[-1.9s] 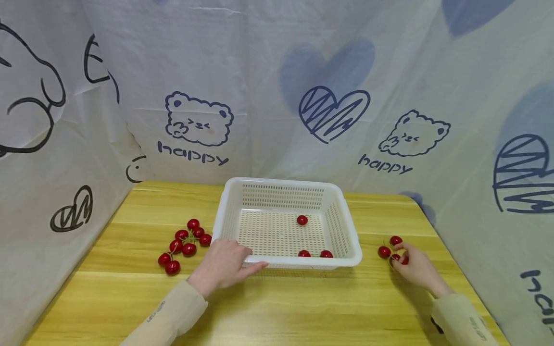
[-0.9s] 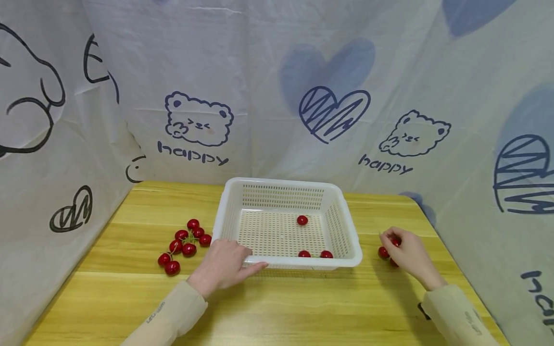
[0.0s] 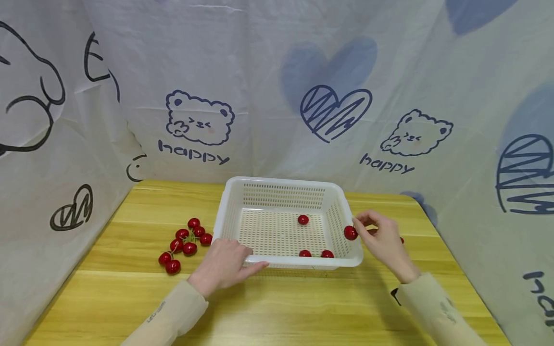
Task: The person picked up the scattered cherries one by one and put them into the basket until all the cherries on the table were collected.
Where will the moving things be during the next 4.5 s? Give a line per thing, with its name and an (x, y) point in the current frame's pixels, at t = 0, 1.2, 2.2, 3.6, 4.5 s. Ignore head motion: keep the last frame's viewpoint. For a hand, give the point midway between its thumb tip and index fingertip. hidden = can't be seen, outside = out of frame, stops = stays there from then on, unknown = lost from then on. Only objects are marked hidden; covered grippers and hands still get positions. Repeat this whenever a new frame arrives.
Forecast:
red cherry: (351, 233) (323, 240) (302, 236) stops
right hand: (348, 219) (320, 229) (326, 225) (384, 246) (382, 251)

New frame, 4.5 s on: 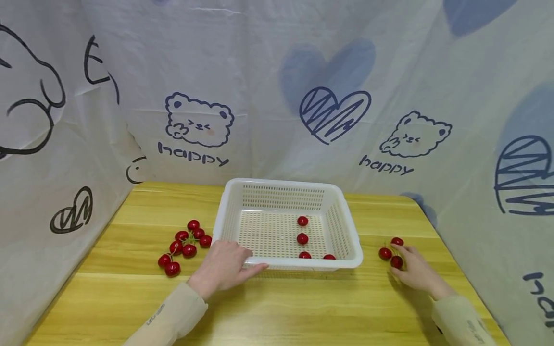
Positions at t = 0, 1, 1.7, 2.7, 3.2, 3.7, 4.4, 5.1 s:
red cherry: (396, 261) (393, 264) (392, 265) (399, 266) (398, 259) (393, 251) (373, 233) (342, 235)
right hand: (382, 252) (375, 256) (379, 266) (385, 265) (384, 258) (376, 248) (356, 231) (328, 232)

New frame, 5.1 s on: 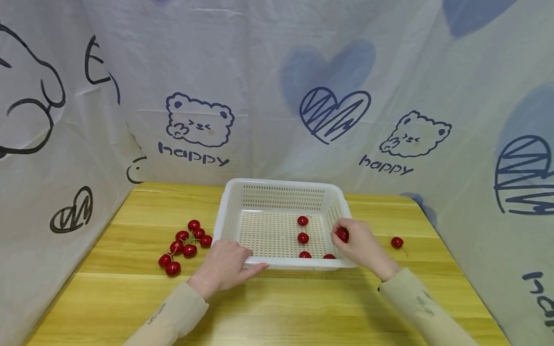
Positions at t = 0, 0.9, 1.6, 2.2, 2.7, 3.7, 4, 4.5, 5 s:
red cherry: (342, 235) (329, 239) (317, 246) stops
right hand: (328, 232) (316, 237) (316, 236) (318, 234) (324, 234) (361, 230) (374, 231) (378, 238) (369, 244)

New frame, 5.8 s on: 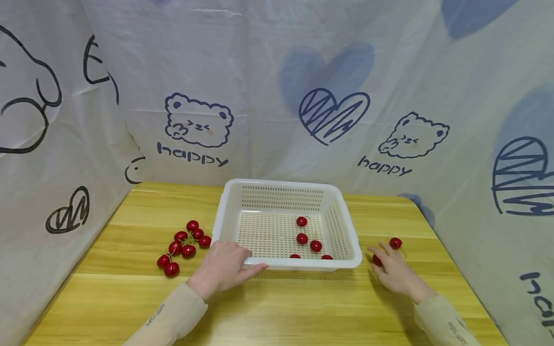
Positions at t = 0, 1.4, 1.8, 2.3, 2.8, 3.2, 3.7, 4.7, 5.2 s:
red cherry: (377, 259) (376, 263) (377, 264) (378, 266) (379, 266) (379, 264) (379, 257) (379, 239) (364, 228)
right hand: (363, 252) (362, 260) (364, 261) (364, 261) (364, 263) (365, 261) (365, 254) (362, 235) (348, 226)

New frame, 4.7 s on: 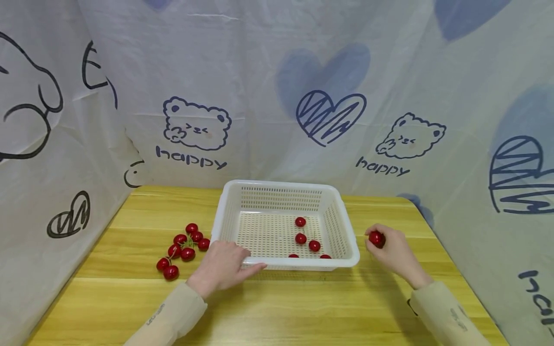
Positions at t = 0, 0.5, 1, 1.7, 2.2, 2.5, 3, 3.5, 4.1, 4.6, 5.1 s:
red cherry: (377, 238) (362, 228) (348, 224) (336, 214) (324, 206) (316, 201) (306, 213) (312, 223) (319, 235) stops
right hand: (360, 235) (347, 226) (333, 223) (324, 215) (314, 207) (308, 205) (303, 218) (306, 223) (301, 224) (305, 221) (315, 222)

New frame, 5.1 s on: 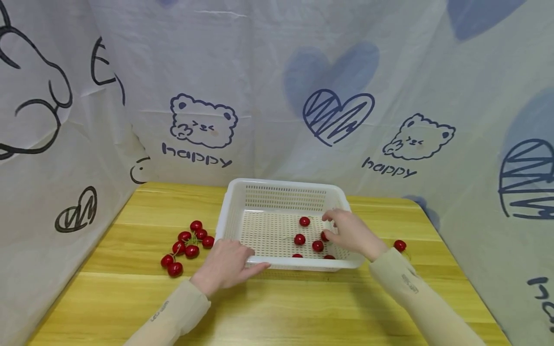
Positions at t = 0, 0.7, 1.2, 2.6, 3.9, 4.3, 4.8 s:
red cherry: (400, 245) (400, 245) hidden (397, 246) (393, 255) stops
right hand: (319, 223) (345, 220) (376, 221) (382, 238) (377, 249) (379, 257) (379, 259)

